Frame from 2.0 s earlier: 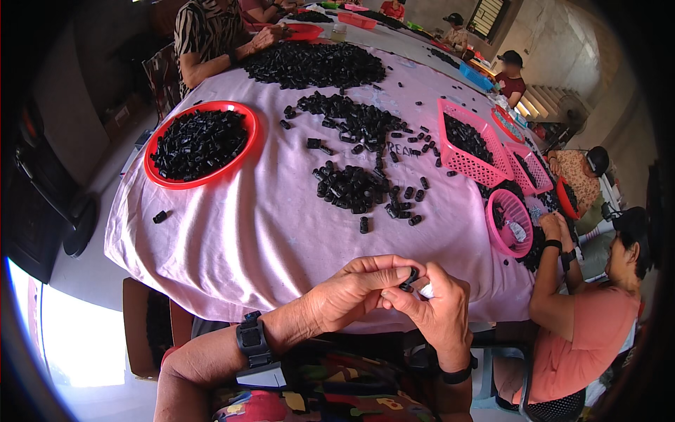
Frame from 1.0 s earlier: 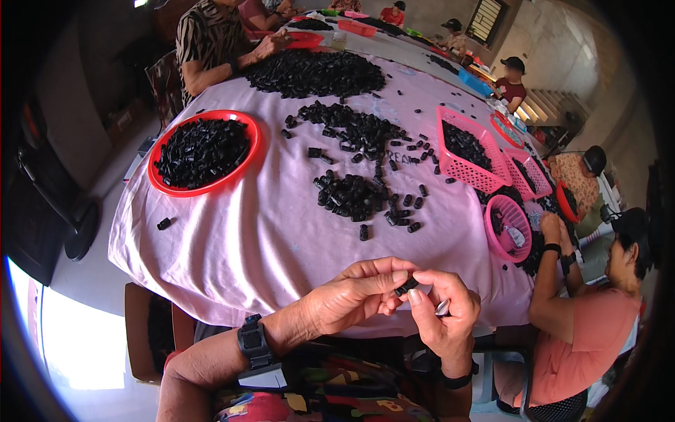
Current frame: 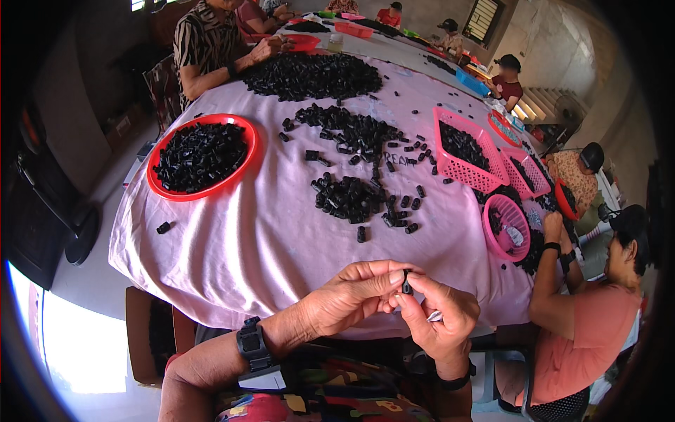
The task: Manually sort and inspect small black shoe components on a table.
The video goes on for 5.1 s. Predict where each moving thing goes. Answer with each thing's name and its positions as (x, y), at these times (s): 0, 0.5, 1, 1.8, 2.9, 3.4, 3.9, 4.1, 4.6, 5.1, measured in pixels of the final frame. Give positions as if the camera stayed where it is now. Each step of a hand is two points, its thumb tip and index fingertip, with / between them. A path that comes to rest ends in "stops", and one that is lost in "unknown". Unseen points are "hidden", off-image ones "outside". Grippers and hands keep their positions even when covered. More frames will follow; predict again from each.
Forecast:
small metal tool with white wrap: (435, 316) (426, 330) (435, 307) (428, 301) (424, 302) (430, 306) (436, 309) (435, 308) (429, 301) (426, 301)
right hand: (402, 297)/(414, 276) (400, 299)/(412, 291) (390, 306)/(422, 292) (384, 306)/(422, 296) (384, 304)/(411, 289) (393, 298)/(413, 291) (399, 297)/(419, 280) (399, 296)/(419, 279) (396, 292)/(413, 277) (395, 290)/(412, 275)

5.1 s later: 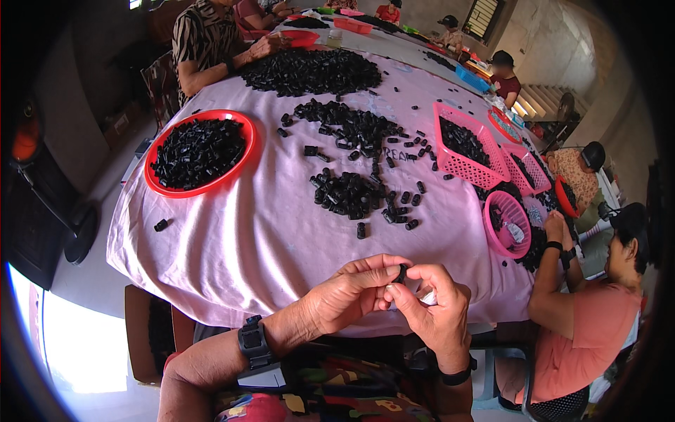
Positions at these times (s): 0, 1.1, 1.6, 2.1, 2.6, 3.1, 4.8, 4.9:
small metal tool with white wrap: (427, 299) hidden (431, 301) (438, 307) (441, 310) stops

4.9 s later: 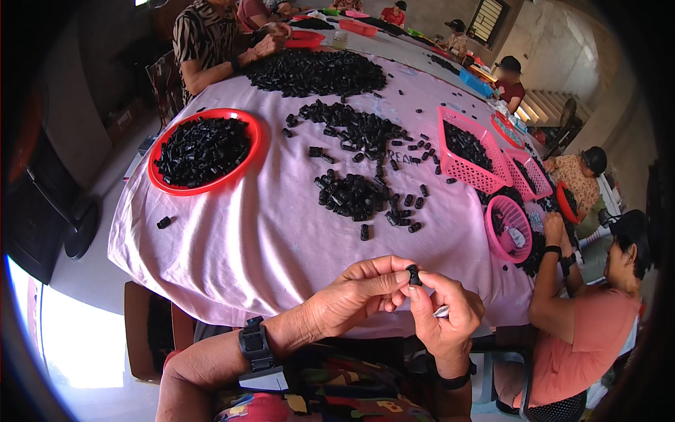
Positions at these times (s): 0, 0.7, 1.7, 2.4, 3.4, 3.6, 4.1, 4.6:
small metal tool with white wrap: (441, 312) (438, 306) (438, 307) (438, 306) (435, 305) (434, 302) (429, 299) (428, 300)
right hand: (412, 289)/(426, 275) (408, 285)/(422, 271) (408, 286)/(421, 271) (407, 289)/(421, 269) (405, 286)/(419, 268) (404, 285)/(417, 266) (400, 286)/(414, 266) (398, 287)/(412, 266)

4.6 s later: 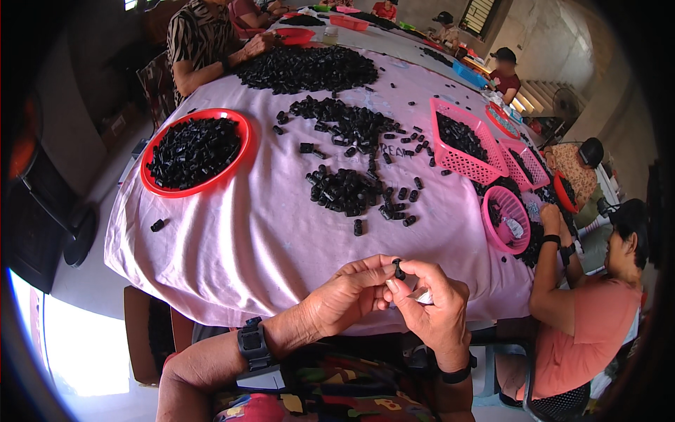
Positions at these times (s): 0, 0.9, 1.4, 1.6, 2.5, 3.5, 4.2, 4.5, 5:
small black plastic shoe component: (399, 269) (399, 269) (406, 272) (408, 274) (417, 280) (419, 278) (417, 274) (411, 278) (407, 279)
small metal tool with white wrap: (424, 298) (423, 298) (434, 306) (440, 308) (447, 316) (450, 313) (449, 305) (439, 313) (433, 323)
left hand: (388, 266)/(402, 265) (389, 266)/(403, 264) (394, 270)/(412, 266) (395, 273)/(414, 267) (401, 276)/(422, 270) (397, 271)/(415, 272) stops
right hand: (393, 286)/(406, 264) (393, 285)/(406, 264) (400, 288)/(415, 270) (404, 288)/(421, 269) (410, 295)/(428, 279) (419, 289)/(432, 269) (416, 285)/(426, 268) (404, 291)/(420, 271) (401, 292)/(418, 277)

